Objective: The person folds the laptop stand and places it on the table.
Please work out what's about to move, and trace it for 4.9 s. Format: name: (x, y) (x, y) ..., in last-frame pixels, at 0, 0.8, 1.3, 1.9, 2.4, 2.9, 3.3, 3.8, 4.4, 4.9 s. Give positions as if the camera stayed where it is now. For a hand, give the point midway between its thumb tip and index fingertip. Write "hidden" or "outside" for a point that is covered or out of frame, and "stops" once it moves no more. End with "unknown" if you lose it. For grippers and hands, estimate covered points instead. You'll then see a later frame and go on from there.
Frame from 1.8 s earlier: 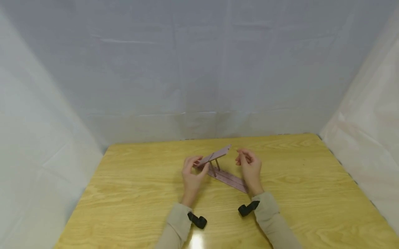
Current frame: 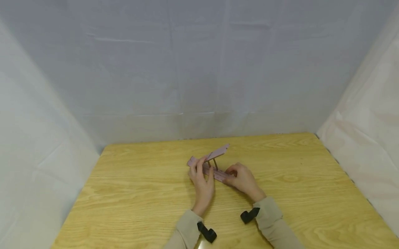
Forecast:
right hand: (219, 175) (219, 177) (218, 177) (217, 178) (218, 177) (218, 178) (216, 179) (214, 181) (210, 182) (209, 183)

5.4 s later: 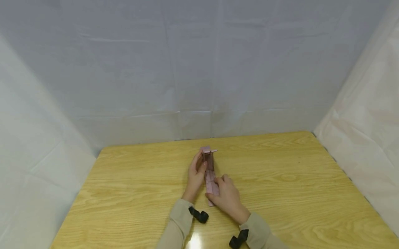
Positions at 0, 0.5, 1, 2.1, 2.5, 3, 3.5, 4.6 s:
left hand: (199, 155) (200, 157) (200, 156) (200, 156) (199, 159) (199, 161) stops
right hand: (205, 185) (205, 185) (205, 185) (207, 182) (214, 171) (213, 158) (208, 161) (209, 160)

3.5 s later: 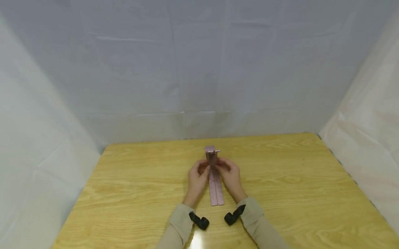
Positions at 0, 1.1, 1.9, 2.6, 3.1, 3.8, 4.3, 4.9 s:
left hand: (204, 162) (204, 162) (204, 171) (205, 172) (205, 172) (205, 171) (204, 171) (205, 174)
right hand: (210, 161) (212, 161) (212, 169) (214, 170) (214, 170) (214, 169) (215, 168) (213, 171)

